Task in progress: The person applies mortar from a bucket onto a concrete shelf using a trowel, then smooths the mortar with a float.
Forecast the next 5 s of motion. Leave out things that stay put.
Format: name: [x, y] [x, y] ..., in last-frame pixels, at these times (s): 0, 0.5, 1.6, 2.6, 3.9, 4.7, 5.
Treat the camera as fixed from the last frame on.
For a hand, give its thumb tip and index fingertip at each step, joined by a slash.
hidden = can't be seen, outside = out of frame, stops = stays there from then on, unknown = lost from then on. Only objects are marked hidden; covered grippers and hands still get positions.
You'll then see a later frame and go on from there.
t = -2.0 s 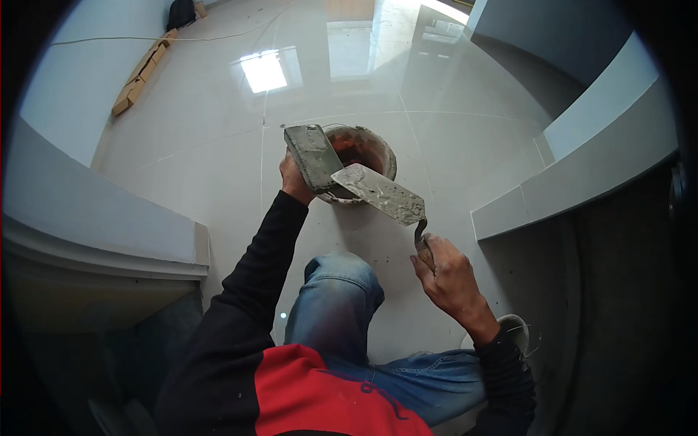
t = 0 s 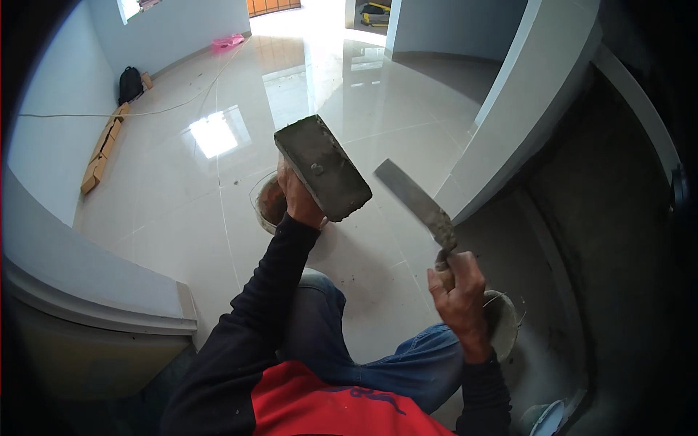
wooden-handled metal trowel: [429, 216] [436, 207] [644, 326] hidden [603, 340] [462, 223] [438, 225]
rectangular plastering float: [323, 168] [368, 182] [385, 242] [396, 240] [400, 224] [280, 194] [261, 214]
left hand: [325, 161]/[325, 158] [350, 124]/[364, 118] [402, 219]/[409, 203] [412, 215]/[419, 206] [410, 198]/[421, 204] [272, 193]/[279, 186] [252, 210]/[261, 205]
right hand: [432, 273]/[443, 258] [448, 262]/[461, 254] [626, 345]/[630, 350] unknown

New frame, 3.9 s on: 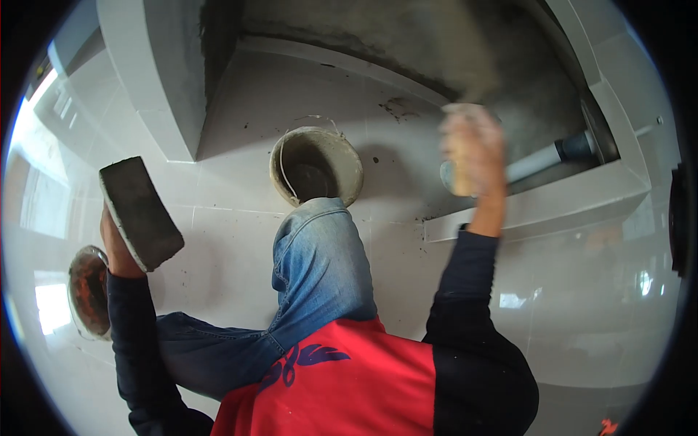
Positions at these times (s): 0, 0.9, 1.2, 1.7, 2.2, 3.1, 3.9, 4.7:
wooden-handled metal trowel: [467, 82] [173, 143] [163, 170] [98, 267] [109, 280] [109, 280] [109, 280] [203, 216]
rectangular plastering float: [142, 214] [86, 317] [101, 349] [120, 367] [92, 327] [100, 285] [95, 289] [180, 191]
mortar-crusted orange bucket: [92, 292] [92, 292] [92, 292] [92, 292] [92, 292] [92, 292] [96, 287] [190, 168]
left hand: [110, 195]/[126, 183] [82, 328]/[78, 316] [96, 357]/[92, 347] [116, 378]/[110, 367] [73, 330]/[74, 324] [85, 269]/[84, 277] [103, 323]/[100, 314] [132, 203]/[143, 190]
right hand: [453, 112]/[447, 110] [171, 200]/[180, 204] [163, 226]/[175, 221] [97, 279]/[96, 271] [168, 215]/[168, 199] [171, 232]/[172, 218] [186, 221]/[191, 207] [175, 268]/[169, 247]

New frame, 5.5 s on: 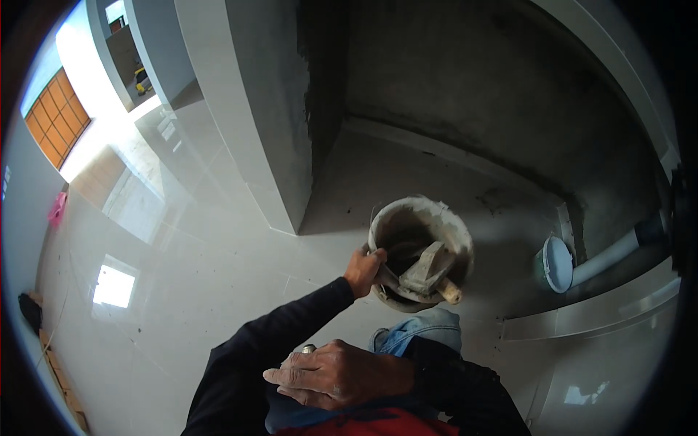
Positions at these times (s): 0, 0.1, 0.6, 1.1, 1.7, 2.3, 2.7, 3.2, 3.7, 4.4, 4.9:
wooden-handled metal trowel: [445, 288] [439, 294] [424, 298] [421, 290] [418, 281] [276, 292] [194, 279] [200, 284] stops
rectangular plastering float: [423, 272] [418, 276] [416, 281] [416, 281] [404, 281] [253, 295] [187, 303] [183, 308] stops
mortar-crusted orange bucket: [421, 254] [414, 258] [407, 266] [410, 266] [402, 266] [246, 286] [188, 308] stops
beige bucket with wire handle: [407, 267] [407, 267] [407, 267] [407, 267] [405, 275] [265, 301] [216, 320] stops
left hand: [383, 253]/[386, 250] [381, 261]/[383, 256] [373, 267]/[363, 267] [364, 248]/[349, 251] [368, 265]/[368, 265] [228, 317]/[231, 316] [195, 332]/[202, 334] [238, 268]/[245, 274] [324, 257]/[322, 258] [312, 256]/[309, 260] [307, 253]/[302, 259]
right hand: [287, 389]/[267, 371] [291, 387]/[272, 369] [302, 374]/[298, 360] [299, 349]/[307, 340] [338, 327]/[338, 312] [374, 313]/[363, 301] [346, 316]/[334, 306] [328, 322]/[318, 314] [338, 319]/[327, 311] [349, 295]/[356, 295] [369, 265]/[363, 268]

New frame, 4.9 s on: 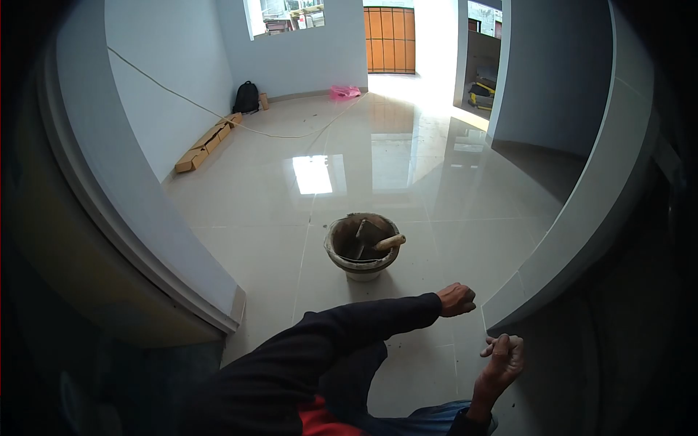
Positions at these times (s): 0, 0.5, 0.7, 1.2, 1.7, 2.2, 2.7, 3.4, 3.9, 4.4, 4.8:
left hand: [471, 307]/[463, 307] [475, 310]/[465, 307] [477, 304]/[470, 304] [474, 300]/[473, 298] [482, 304]/[469, 302] [480, 300]/[479, 302] [484, 303]/[475, 307] [491, 295]/[486, 296] [474, 133]/[505, 109] [482, 145]/[510, 131] [411, 143]/[438, 129]
right hand: [504, 341]/[499, 339] [507, 335]/[508, 323] [511, 334]/[507, 328] [518, 331]/[509, 330] [516, 338]/[514, 333] [506, 345]/[509, 329] [502, 333]/[495, 327] stops

